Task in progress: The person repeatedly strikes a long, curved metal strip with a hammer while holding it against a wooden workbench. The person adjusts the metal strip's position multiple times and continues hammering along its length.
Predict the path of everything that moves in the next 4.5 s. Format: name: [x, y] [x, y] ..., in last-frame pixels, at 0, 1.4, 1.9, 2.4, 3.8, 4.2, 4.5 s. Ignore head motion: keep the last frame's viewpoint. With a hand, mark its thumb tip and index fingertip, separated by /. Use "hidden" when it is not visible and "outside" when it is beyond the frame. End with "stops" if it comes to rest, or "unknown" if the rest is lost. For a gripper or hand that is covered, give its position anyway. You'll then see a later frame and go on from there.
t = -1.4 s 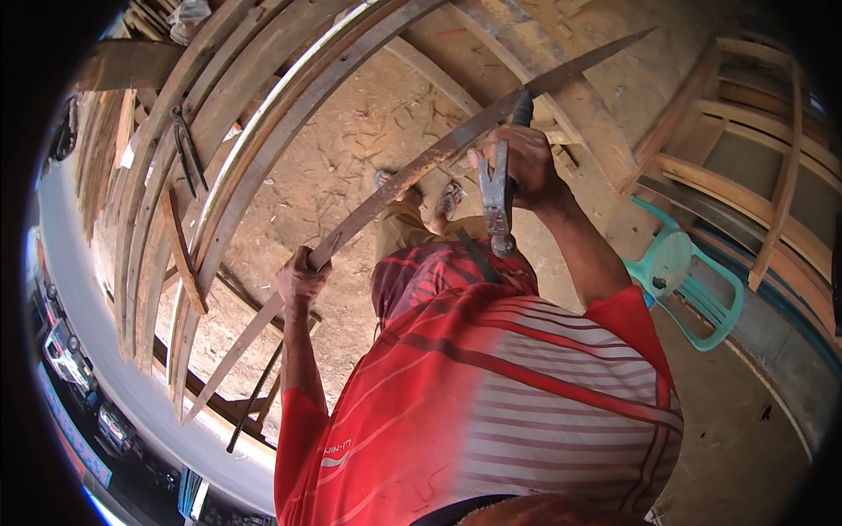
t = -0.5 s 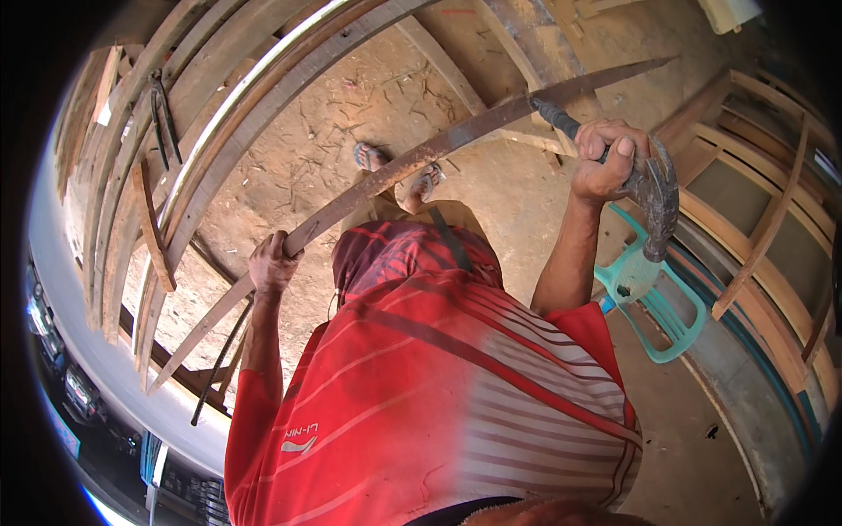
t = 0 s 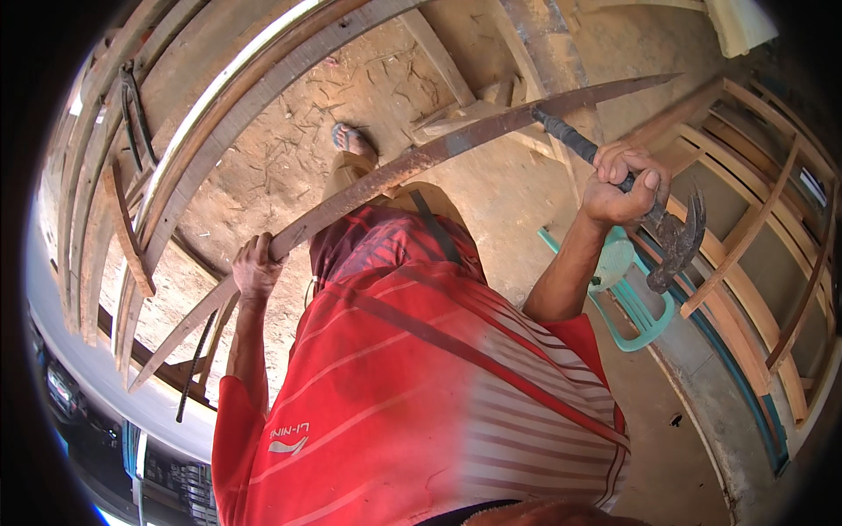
claw hammer: [631, 184] [659, 149] [614, 179] [628, 179] [567, 173] [681, 222] [580, 235]
long narrow brown strip: [392, 171] [399, 138] [396, 134] [387, 129] [389, 134] [360, 155] [337, 178]
left hand: [284, 245]/[268, 239] [280, 237]/[266, 233] [288, 230]/[270, 228] [283, 226]/[265, 223] [286, 221]/[270, 217] [289, 224]/[274, 218] [297, 226]/[280, 217]
right hand: [652, 173]/[627, 162] [635, 141]/[627, 148] [582, 204]/[587, 207] [584, 208]/[588, 212] [556, 178]/[558, 182] [637, 211]/[627, 213] [546, 236]/[537, 243]

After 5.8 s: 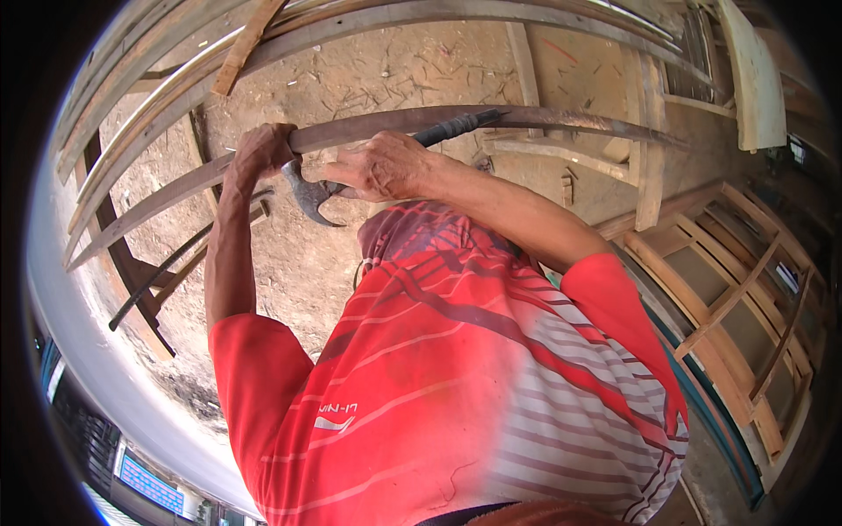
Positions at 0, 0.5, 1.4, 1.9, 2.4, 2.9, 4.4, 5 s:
claw hammer: [375, 163] [379, 160] [396, 175] [451, 170] [630, 135] [706, 166] [667, 300] [582, 170]
long narrow brown strip: [401, 121] [400, 123] [406, 124] [410, 125] [409, 123] [417, 118] [409, 104] [403, 100]
left hand: [292, 159]/[290, 142] [294, 158]/[292, 144] [293, 158]/[288, 145] [294, 153]/[285, 142] [290, 153]/[281, 142] [292, 155]/[282, 143] [289, 143]/[283, 129] [287, 137]/[280, 123]
right hand: [339, 193]/[314, 170] [360, 179]/[358, 166] [365, 196]/[370, 193] [423, 178]/[438, 163] [640, 107]/[626, 129] [731, 149]/[699, 143] [622, 256]/[611, 232] [561, 194]/[568, 187]

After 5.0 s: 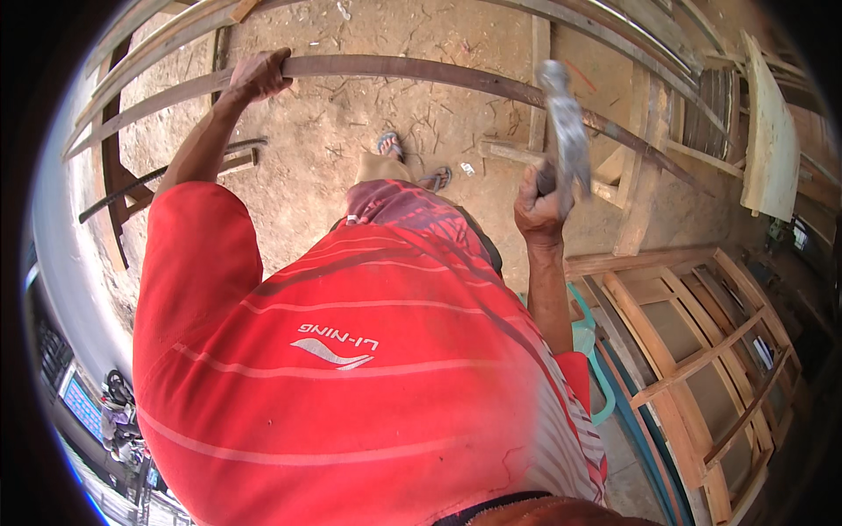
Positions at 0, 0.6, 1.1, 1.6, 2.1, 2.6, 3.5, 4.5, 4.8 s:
claw hammer: [556, 151] [514, 139] [518, 150] [503, 155] [448, 111] [134, 130] [135, 106] [144, 127] [166, 121]
long narrow brown strip: [401, 67] [386, 65] [364, 62] [343, 65] [283, 73] [245, 82] [268, 76] [225, 86] [228, 86]
left hand: [284, 75]/[283, 62] [287, 75]/[284, 64] [293, 70]/[287, 59] [227, 98]/[223, 40] [192, 99]/[194, 87] [168, 113]/[170, 86] [162, 118]/[170, 100] stops
right hand: [528, 169]/[539, 168] [508, 153]/[516, 159] [501, 154]/[504, 164] [485, 148]/[482, 166] [433, 93]/[428, 120] [124, 144]/[128, 129] [131, 115]/[127, 104] [144, 123]/[140, 118] [158, 123]/[159, 122]

